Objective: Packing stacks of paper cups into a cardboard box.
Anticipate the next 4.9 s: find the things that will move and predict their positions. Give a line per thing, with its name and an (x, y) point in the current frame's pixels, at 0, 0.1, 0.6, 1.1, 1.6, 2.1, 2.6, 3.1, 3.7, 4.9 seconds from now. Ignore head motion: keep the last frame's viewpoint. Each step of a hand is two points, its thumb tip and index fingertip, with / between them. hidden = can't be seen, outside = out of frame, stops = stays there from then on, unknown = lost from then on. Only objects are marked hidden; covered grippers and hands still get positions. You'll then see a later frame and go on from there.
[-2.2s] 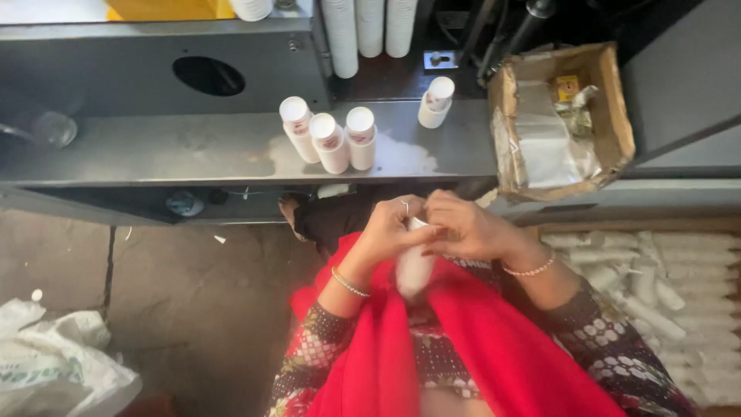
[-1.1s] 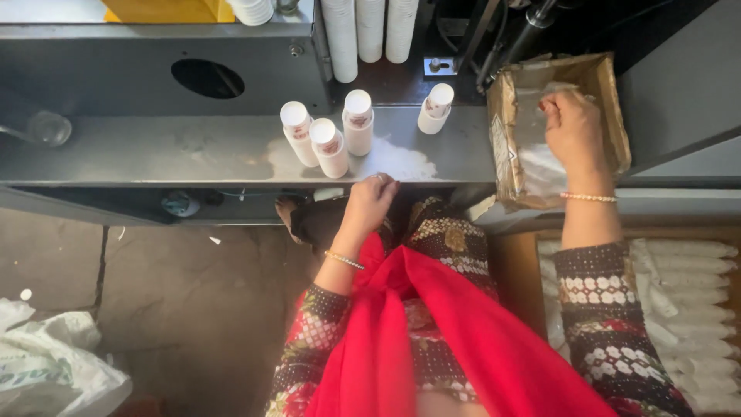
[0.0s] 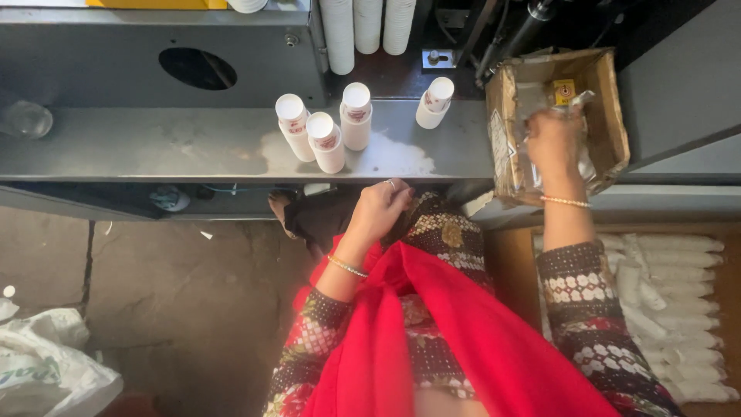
stack of white paper cups: (355, 117) (355, 117) (355, 117) (355, 117) (424, 144) (406, 139) (406, 139) (406, 139) (419, 230) hidden
clear plastic sleeve: (556, 118) (543, 131) (466, 209) (453, 218) (449, 238) (436, 209) (446, 221) (428, 152) (418, 224) hidden
left hand: (408, 192)/(408, 192) (409, 193)/(408, 193) (414, 168)/(445, 167) (427, 180)/(420, 193) (447, 215)/(435, 216) (450, 205)/(442, 178) (443, 210)/(431, 215) (391, 144)/(397, 141) (392, 169)/(390, 164) (433, 237)/(439, 225)
right hand: (533, 131)/(527, 130) (547, 111)/(544, 111) (496, 192)/(490, 192) (472, 181)/(470, 180) (433, 151)/(443, 126) (454, 201)/(456, 196) (439, 191)/(441, 191) (419, 110)/(420, 109) (408, 172)/(405, 171) (540, 99)/(544, 98)

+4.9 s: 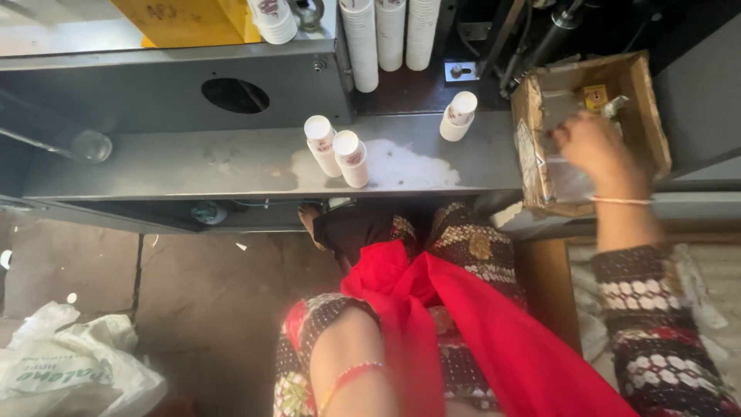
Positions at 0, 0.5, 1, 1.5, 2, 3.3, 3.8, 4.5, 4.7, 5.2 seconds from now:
short stack of white paper cups: (459, 117) (459, 117) (459, 117) (459, 117) (459, 117) (459, 117) (459, 117) (441, 224) (432, 230) (435, 238)
stack of white paper cups: (421, 35) (421, 35) (421, 35) (421, 35) (476, 47) (435, 200) (415, 203) (415, 203) (415, 203) (405, 218)
clear plastic sleeve: hidden (551, 147) (516, 216) (441, 247) (430, 258) (430, 253) (432, 256) (429, 263) (434, 264) (435, 260)
left hand: (432, 283)/(439, 271) (430, 258)/(433, 247) (480, 205)/(469, 174) (437, 218)/(428, 228) (431, 228)/(422, 233) (434, 215)/(424, 229) (436, 220)/(422, 236) (433, 227)/(422, 242) (439, 227)/(426, 244) (434, 226)/(422, 232)
right hand: (559, 132)/(564, 131) (560, 129)/(561, 125) (538, 205)/(533, 200) (503, 50)/(504, 53) (509, 3)/outside (442, 215)/(447, 173) (498, 180)/(533, 141) (448, 231)/(452, 191) (457, 235)/(456, 189) (457, 228)/(462, 193)

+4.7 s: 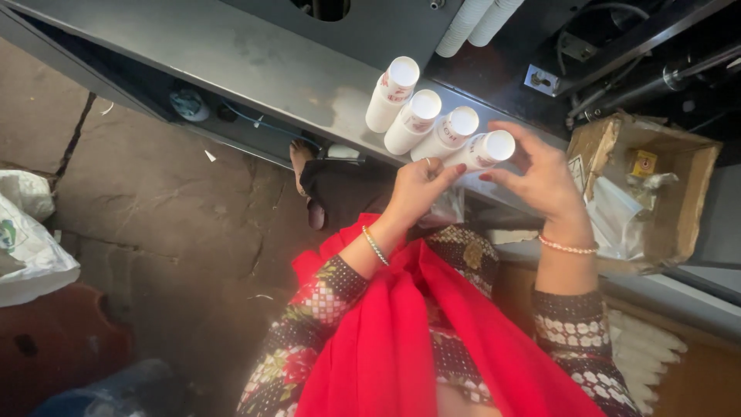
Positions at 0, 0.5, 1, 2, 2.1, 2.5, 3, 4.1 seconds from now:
short stack of white paper cups: (480, 152) (489, 156) (508, 154) (501, 150) (502, 151) (500, 152) (488, 129) (488, 129)
stack of white paper cups: (447, 134) (453, 136) (522, 98) stops
clear plastic sleeve: (446, 206) (445, 204) (449, 204) (459, 207) (460, 209) (467, 214) (470, 218) (498, 229)
few nested paper cups: hidden hidden hidden hidden hidden hidden (566, 138) (597, 71)
left hand: (460, 169)/(440, 187) (453, 169)/(436, 176) (457, 167)/(445, 169) (473, 171)/(457, 179) (478, 171)/(467, 179) (490, 175)/(478, 188) (483, 190)/(469, 193) (498, 218)/(485, 213)
right hand: (481, 176)/(491, 129) (486, 167)/(499, 132) (513, 168)/(533, 127) (504, 158)/(526, 149) (505, 160)/(527, 150) (501, 163)/(524, 153) (557, 142)/(576, 145) (494, 189)/(497, 192)

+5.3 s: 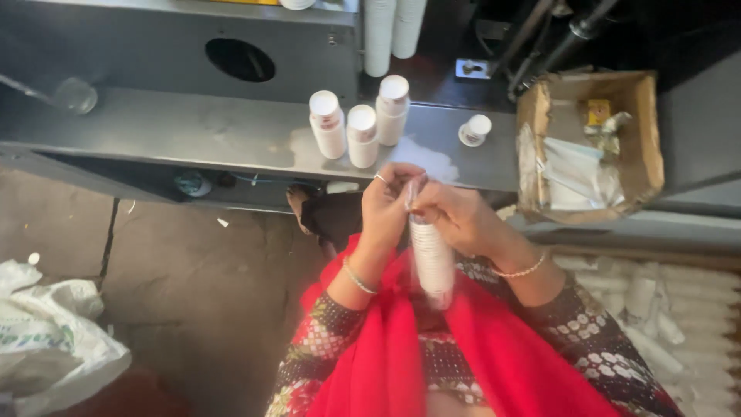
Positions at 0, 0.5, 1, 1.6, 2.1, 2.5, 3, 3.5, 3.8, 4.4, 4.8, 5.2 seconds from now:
short stack of white paper cups: (432, 257) (452, 237) hidden hidden hidden hidden hidden hidden hidden hidden hidden hidden
stack of white paper cups: (391, 110) (391, 110) (391, 110) (391, 110) (391, 110) (391, 110) (391, 110) (402, 158) (367, 154) (367, 154) (367, 154) (403, 168)
clear plastic sleeve: (430, 249) (454, 236) hidden hidden hidden hidden hidden hidden hidden hidden hidden hidden
clear plastic sleeve: hidden hidden hidden (517, 102) (434, 229) (432, 237) (434, 224) (440, 234) (435, 237) (421, 237) (417, 157) (418, 154)
left hand: (418, 182)/(423, 178) (423, 230)/(418, 222) (401, 218)/(405, 217) (406, 210)/(410, 213) (397, 194)/(408, 185) (412, 206)/(415, 196) (402, 197)/(404, 202) (418, 222)/(423, 213) (416, 214)/(428, 189) (416, 224)/(404, 232) (382, 160)/(390, 160) (390, 182)/(391, 183)
right hand: (424, 206)/(423, 202) (462, 247)/(472, 231) (511, 133)/(513, 133) (535, 116)/(532, 117) (461, 216)/(468, 213) (461, 221)/(465, 219) (428, 170)/(439, 163) (430, 161)/(439, 141) (429, 218)/(427, 207) (407, 209)/(406, 208) (418, 125)/(418, 126) (421, 163)/(415, 154)

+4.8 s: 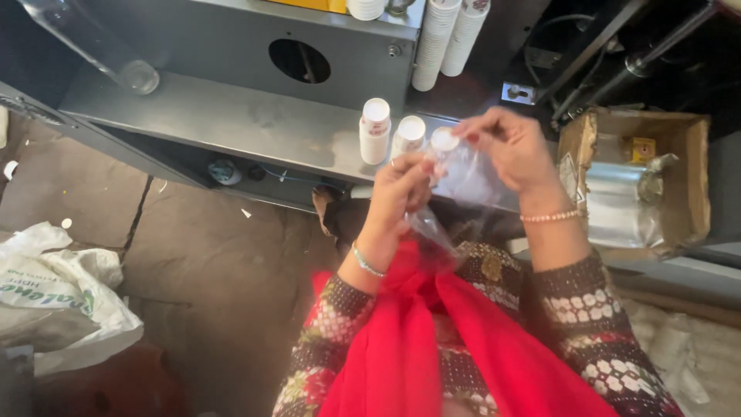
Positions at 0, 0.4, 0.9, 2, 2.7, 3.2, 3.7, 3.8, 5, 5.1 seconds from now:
stack of white paper cups: (441, 148) (446, 176) (480, 256) hidden hidden hidden hidden hidden hidden hidden
clear plastic sleeve: (461, 168) (455, 166) (474, 248) hidden hidden hidden hidden hidden hidden hidden
long stack of white paper cups: hidden hidden hidden hidden hidden outside (442, 232) (458, 212) (452, 217) (452, 216)
left hand: (425, 165)/(433, 166) (422, 189)/(423, 190) (463, 183)/(471, 185) (471, 169)/(468, 169) (467, 159)/(464, 158) (435, 160)/(445, 172) (366, 199)/(364, 193) (386, 213)/(379, 200) (432, 224)/(426, 234) (432, 224)/(427, 236)
right hand: (468, 136)/(468, 137) (456, 175)/(452, 165) (475, 203)/(472, 198) outside unknown

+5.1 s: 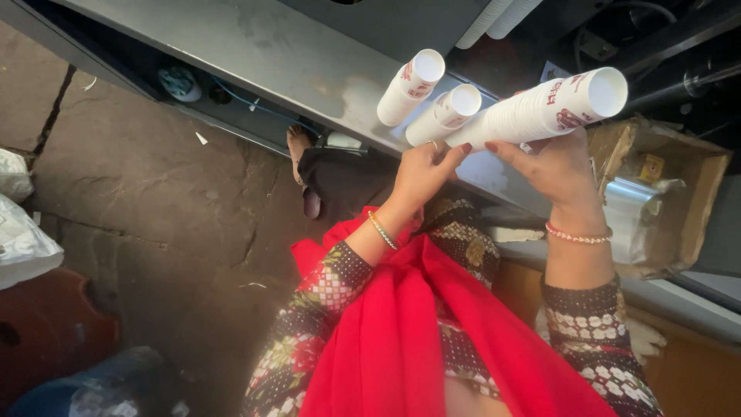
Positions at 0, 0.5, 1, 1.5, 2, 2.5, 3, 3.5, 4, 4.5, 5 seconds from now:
long stack of white paper cups: (535, 112) (648, 120) (523, 154) (504, 150) (499, 145) (506, 113) (506, 113) (506, 113) (506, 113) (506, 113) (491, 120)
stack of white paper cups: hidden (483, 136) (463, 90) stops
short stack of white paper cups: hidden hidden hidden hidden (565, 123) (550, 95) stops
clear plastic sleeve: hidden hidden hidden hidden hidden (439, 211) (479, 201) (489, 199) (482, 218) (488, 134) (473, 132)
left hand: (466, 148)/(455, 163) (468, 162)/(446, 179) (459, 169)/(443, 183) (473, 166)/(456, 183) (476, 169)/(457, 184) (468, 162)/(464, 172) (461, 154)/(459, 153) (459, 153)/(470, 143) (487, 199)/(480, 195) (463, 114)/(463, 115) (446, 124)/(447, 127)
right hand: (489, 148)/(515, 103) (553, 140)/(589, 108) (488, 176)/(508, 155) (489, 177)/(507, 141) (523, 142)/(551, 113) (506, 174)/(514, 157) (506, 190)/(497, 190) (503, 172)/(496, 176) (477, 175)/(480, 176) (499, 94)/(499, 90) (481, 121)/(479, 109)

